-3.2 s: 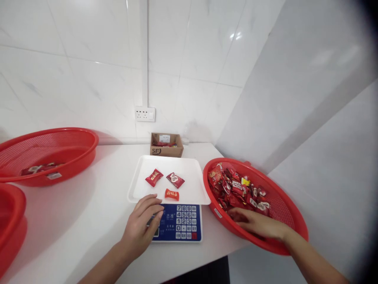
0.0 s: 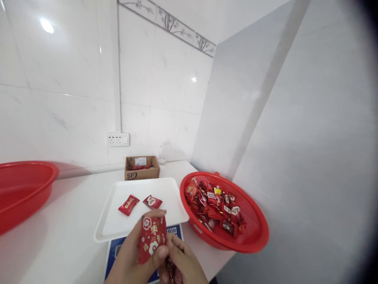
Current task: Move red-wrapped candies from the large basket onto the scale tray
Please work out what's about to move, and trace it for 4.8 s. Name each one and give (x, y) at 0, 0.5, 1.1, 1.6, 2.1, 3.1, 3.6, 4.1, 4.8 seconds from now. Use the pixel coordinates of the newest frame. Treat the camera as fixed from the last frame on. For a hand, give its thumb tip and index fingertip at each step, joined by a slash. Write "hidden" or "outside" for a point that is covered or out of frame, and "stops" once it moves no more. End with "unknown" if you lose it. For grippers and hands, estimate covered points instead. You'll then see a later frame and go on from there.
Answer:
red packet with gold and white pattern: (152, 237) (125, 202) (154, 210) (157, 206) (150, 200) stops
dark red candy with white label: (173, 271) (163, 241) (164, 241) (171, 206) (157, 207) (127, 209) stops
left hand: (163, 242)/(163, 213) (126, 211)/(139, 202) (152, 220)/(152, 198) (125, 202)/(122, 186) (124, 203)/(124, 187) (109, 198)/(111, 186) (108, 200)/(110, 186) (110, 198)/(114, 187) (111, 203)/(114, 189)
right hand: (167, 234)/(160, 254) (161, 225)/(154, 232) (166, 222)/(163, 231) (169, 206)/(172, 198) (147, 201)/(151, 188) (199, 208)/(194, 206) (208, 232)/(199, 232) (204, 229)/(197, 230) (168, 203)/(164, 196)

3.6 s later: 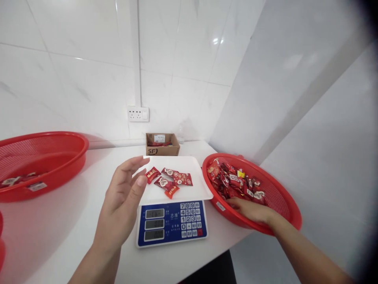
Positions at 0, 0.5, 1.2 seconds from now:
right hand: (231, 210)/(221, 208) (228, 207)/(219, 206) (194, 180)/(189, 173)

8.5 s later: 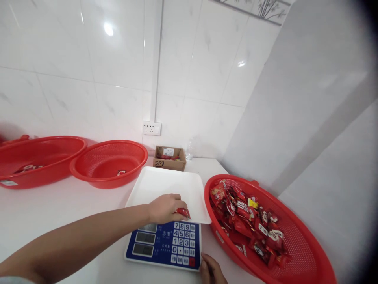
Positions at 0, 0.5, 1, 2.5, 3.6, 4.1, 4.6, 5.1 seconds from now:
narrow orange-red candy: (183, 212) (140, 160) hidden hidden hidden hidden hidden hidden
left hand: (185, 220)/(186, 211) (146, 161)/(146, 159) unknown

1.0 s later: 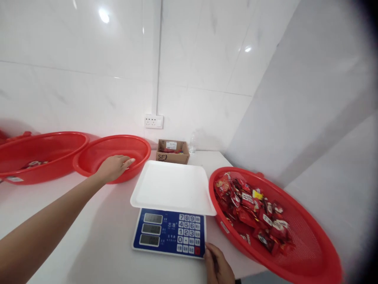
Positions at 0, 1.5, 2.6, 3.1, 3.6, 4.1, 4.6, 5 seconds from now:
white and red candy packet: hidden hidden hidden hidden hidden (245, 183) (175, 185) (172, 184)
orange candy with gold lettering: hidden hidden hidden hidden hidden (272, 183) (211, 200) (205, 199)
red candy with yellow lettering: hidden hidden hidden hidden hidden hidden (185, 221) (179, 215)

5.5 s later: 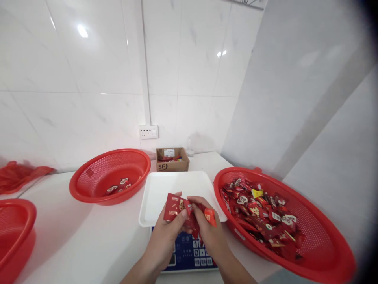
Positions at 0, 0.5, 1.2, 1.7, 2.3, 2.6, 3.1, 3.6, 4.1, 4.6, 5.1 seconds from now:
small red candy: (189, 203) (184, 206) (196, 194) stops
white and red candy packet: (175, 208) (166, 209) (167, 216) (175, 212) (184, 227) (187, 226) (172, 195) (163, 198) stops
orange candy with gold lettering: (210, 217) (199, 225) (199, 220) (203, 223) (209, 241) (216, 238) (214, 227) (201, 261) (191, 240) (193, 244) (177, 208)
red candy with yellow lettering: hidden hidden (195, 255) (196, 260) (200, 258) (203, 258) (209, 266) outside outside outside (216, 276)
large maroon candy packet: hidden hidden hidden hidden hidden hidden hidden hidden hidden outside (226, 280)
left hand: (185, 206)/(180, 194) (178, 202)/(179, 200) (174, 203)/(174, 204) (184, 225)/(185, 210) (179, 241)/(187, 230) (184, 235)/(190, 218) (170, 202)/(168, 192) (204, 267)/(208, 267) (190, 240)/(189, 241) (196, 253)/(198, 245) (177, 211)/(182, 207)
right hand: (191, 202)/(186, 200) (180, 211)/(177, 215) (179, 215)/(176, 221) (185, 218)/(180, 236) (190, 239)/(183, 216) (193, 230)/(188, 220) (195, 230)/(190, 218) outside/(181, 277) (191, 243)/(189, 255) (195, 240)/(194, 258) (203, 230)/(196, 240)

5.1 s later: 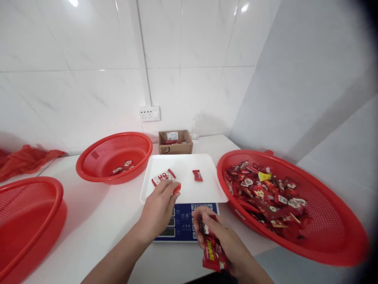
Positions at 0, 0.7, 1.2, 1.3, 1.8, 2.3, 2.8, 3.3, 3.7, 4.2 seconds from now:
red candy with yellow lettering: (210, 252) (188, 206) (184, 204) (186, 208) (191, 208) (189, 218) (198, 190) stops
large maroon candy packet: (221, 256) (202, 225) (191, 225) (191, 232) (190, 237) (180, 240) (177, 229) (191, 225) (199, 225) (199, 227)
maroon candy with white emblem: (204, 227) (203, 200) (202, 204) (207, 211) (215, 211) (213, 214) (211, 218) (209, 221) hidden hidden
left hand: (176, 191)/(181, 188) (200, 206)/(195, 193) (191, 204)/(185, 200) (192, 207)/(188, 205) (190, 211)/(190, 204) (187, 209)/(182, 220) (186, 219)/(181, 209) (195, 234)/(186, 222) (189, 225)/(193, 224) (191, 228)/(190, 236)
right hand: (200, 210)/(194, 218) (213, 194)/(201, 186) (202, 199)/(198, 194) (193, 207)/(191, 200) (198, 205)/(197, 208) (188, 222)/(185, 219) (194, 190)/(193, 182) (191, 218)/(196, 227) (192, 245)/(187, 229) (193, 239)/(191, 224)

